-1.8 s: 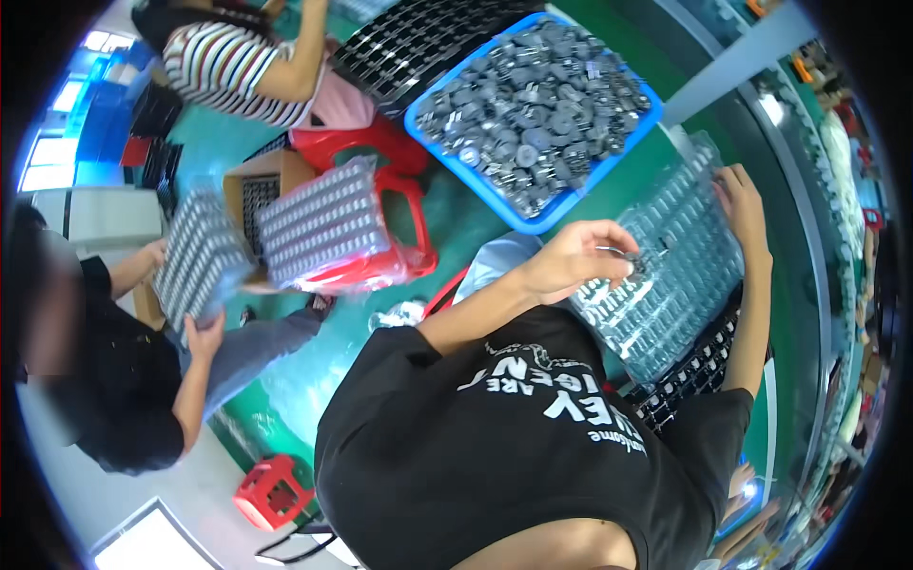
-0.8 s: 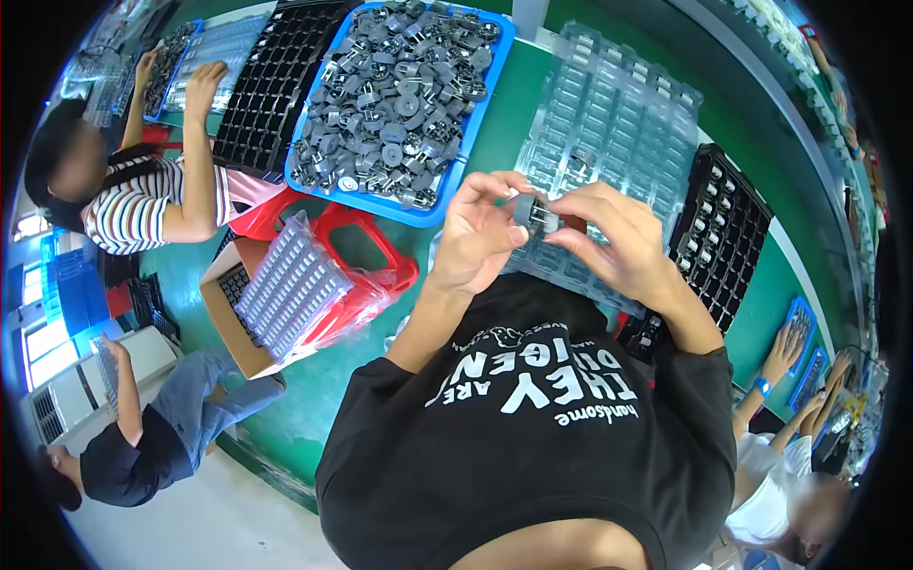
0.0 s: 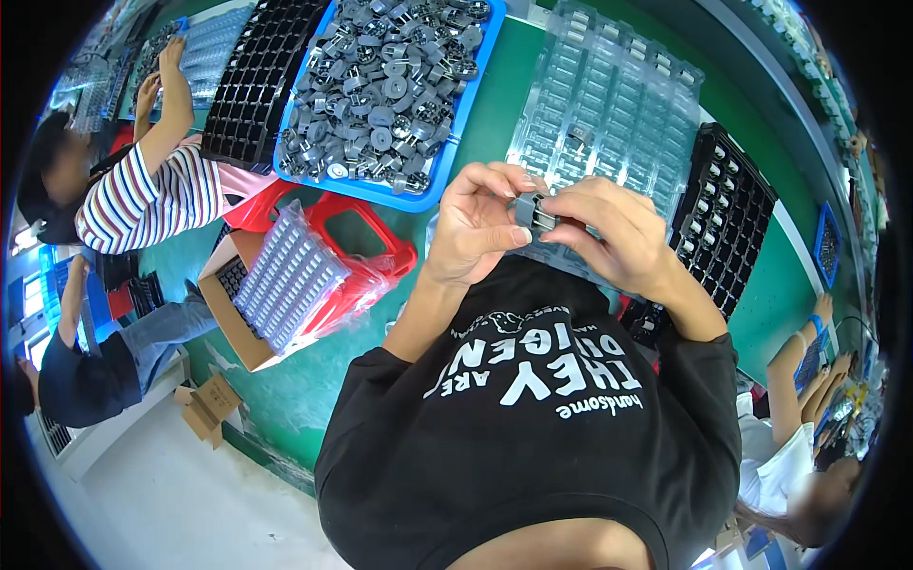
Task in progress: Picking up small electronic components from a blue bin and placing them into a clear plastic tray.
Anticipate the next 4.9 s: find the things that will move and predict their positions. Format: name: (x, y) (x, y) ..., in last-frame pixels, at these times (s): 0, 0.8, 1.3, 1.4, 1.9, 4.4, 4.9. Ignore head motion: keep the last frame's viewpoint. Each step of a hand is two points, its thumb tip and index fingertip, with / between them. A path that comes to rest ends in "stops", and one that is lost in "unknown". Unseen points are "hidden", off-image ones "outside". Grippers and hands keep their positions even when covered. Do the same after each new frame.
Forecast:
small gray and metal component: (532, 212) (587, 199) (714, 258) (711, 260) hidden (704, 258) (704, 258)
small gray and metal component: (579, 140) (579, 140) (579, 140) (579, 140) (581, 136) (630, 231) (719, 292)
left hand: (529, 246)/(502, 195) (576, 217)/(569, 213) (565, 168)/(580, 136) (560, 167)/(576, 137) (572, 147)/(573, 117) (598, 247)/(596, 194) (584, 423)/(592, 413)
right hand: (546, 237)/(552, 203) (597, 204)/(592, 187) (714, 261)/(717, 256) (707, 267)/(710, 262) (716, 208)/(715, 196) (610, 242)/(624, 206) (706, 298)/(708, 292)

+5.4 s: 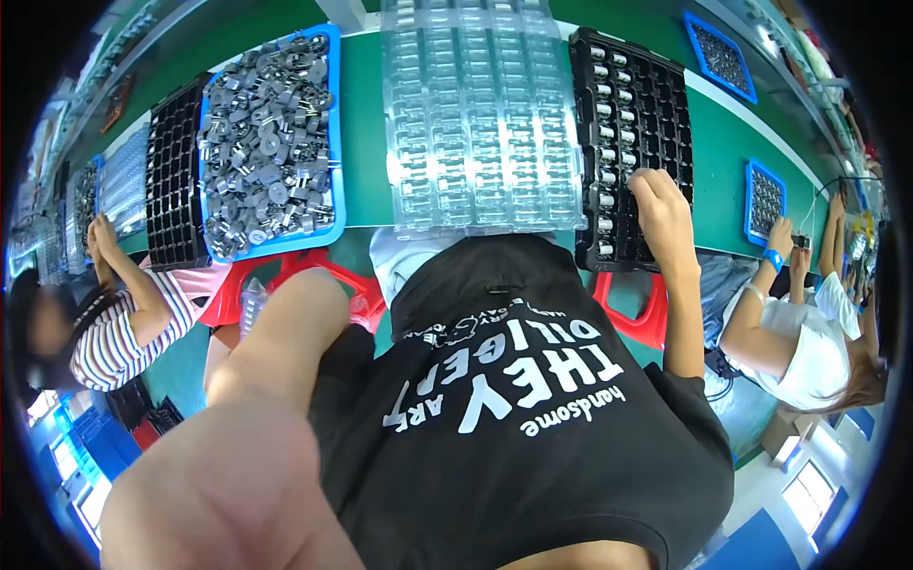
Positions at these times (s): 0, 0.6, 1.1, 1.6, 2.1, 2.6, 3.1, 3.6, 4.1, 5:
left hand: (484, 314)/(476, 294) (364, 482)/(345, 489) (269, 529)/(254, 539) (179, 403)/(157, 412) (200, 538)/(196, 557) (220, 564)/outside outside outside (371, 303)/(367, 298) (420, 209)/(422, 207)
right hand: (644, 193)/(638, 185) (635, 190)/(632, 184) (635, 185)/(635, 182) (641, 185)/(639, 177) (658, 205)/(660, 182) (662, 324)/(667, 317) (575, 315)/(576, 316) (519, 260)/(519, 260) (533, 187)/(532, 186) (564, 217)/(563, 216)

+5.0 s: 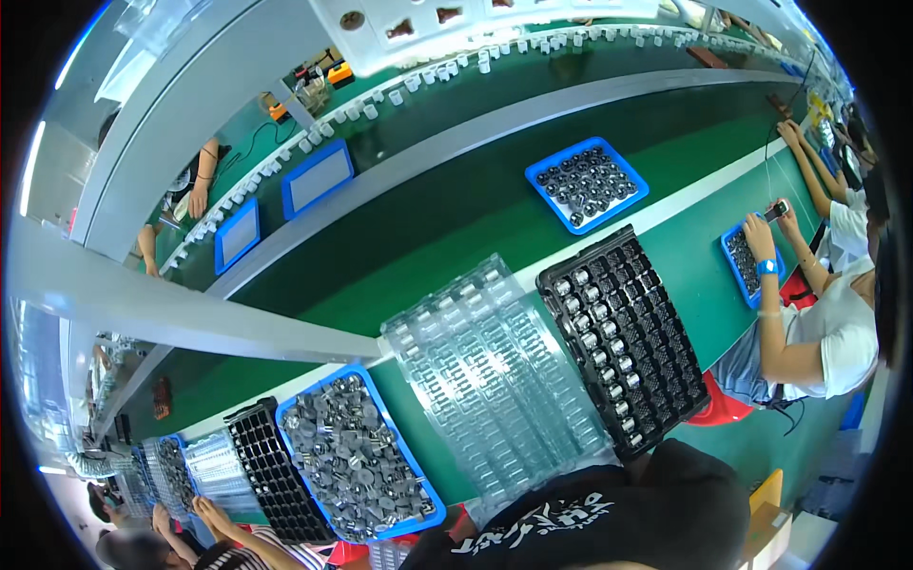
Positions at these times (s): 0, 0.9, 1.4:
left hand: (489, 435)/(490, 431) (464, 499)/(458, 491) (485, 462)/(458, 450)
right hand: (605, 378)/(604, 377) (644, 395)/(638, 392) (707, 302)/(703, 291)

